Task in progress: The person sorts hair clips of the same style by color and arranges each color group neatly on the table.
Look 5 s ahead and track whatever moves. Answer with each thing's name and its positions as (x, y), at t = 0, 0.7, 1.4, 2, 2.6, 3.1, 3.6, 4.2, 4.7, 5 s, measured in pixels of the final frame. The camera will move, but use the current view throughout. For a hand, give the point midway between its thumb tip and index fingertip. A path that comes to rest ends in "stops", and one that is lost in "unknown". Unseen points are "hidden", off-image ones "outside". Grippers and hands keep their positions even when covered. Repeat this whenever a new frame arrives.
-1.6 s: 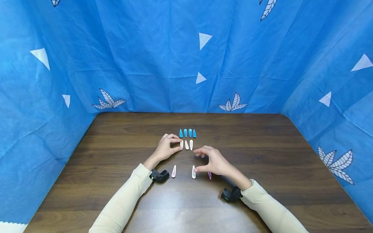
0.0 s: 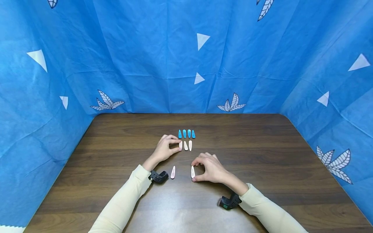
cream hair clip: (193, 172) (196, 163) (198, 142) (196, 144) stops
right hand: (192, 174) (194, 164) (197, 143) (195, 145) (194, 147) (198, 147) (209, 158) (215, 169) stops

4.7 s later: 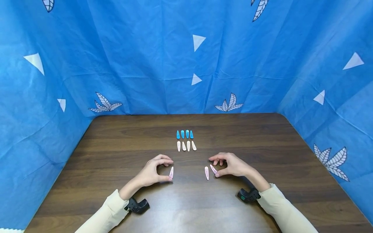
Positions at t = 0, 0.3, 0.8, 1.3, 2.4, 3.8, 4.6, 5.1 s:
pink hair clip: (171, 173) (172, 173) (172, 173) (172, 171) (180, 159) stops
pink hair clip: (214, 170) (214, 170) (214, 170) (214, 163) (186, 159) stops
left hand: (172, 173) (172, 175) (173, 176) (174, 173) (180, 160) stops
right hand: (212, 170) (213, 172) (212, 172) (212, 166) (183, 162) (183, 162) (200, 163) (206, 174)

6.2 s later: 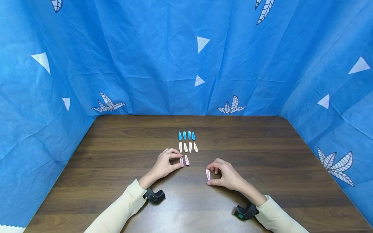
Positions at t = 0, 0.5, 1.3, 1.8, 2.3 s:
pink hair clip: (208, 175) (206, 168) (193, 155) (192, 158) (192, 159)
right hand: (206, 179) (204, 172) (192, 158) (190, 161) (190, 162)

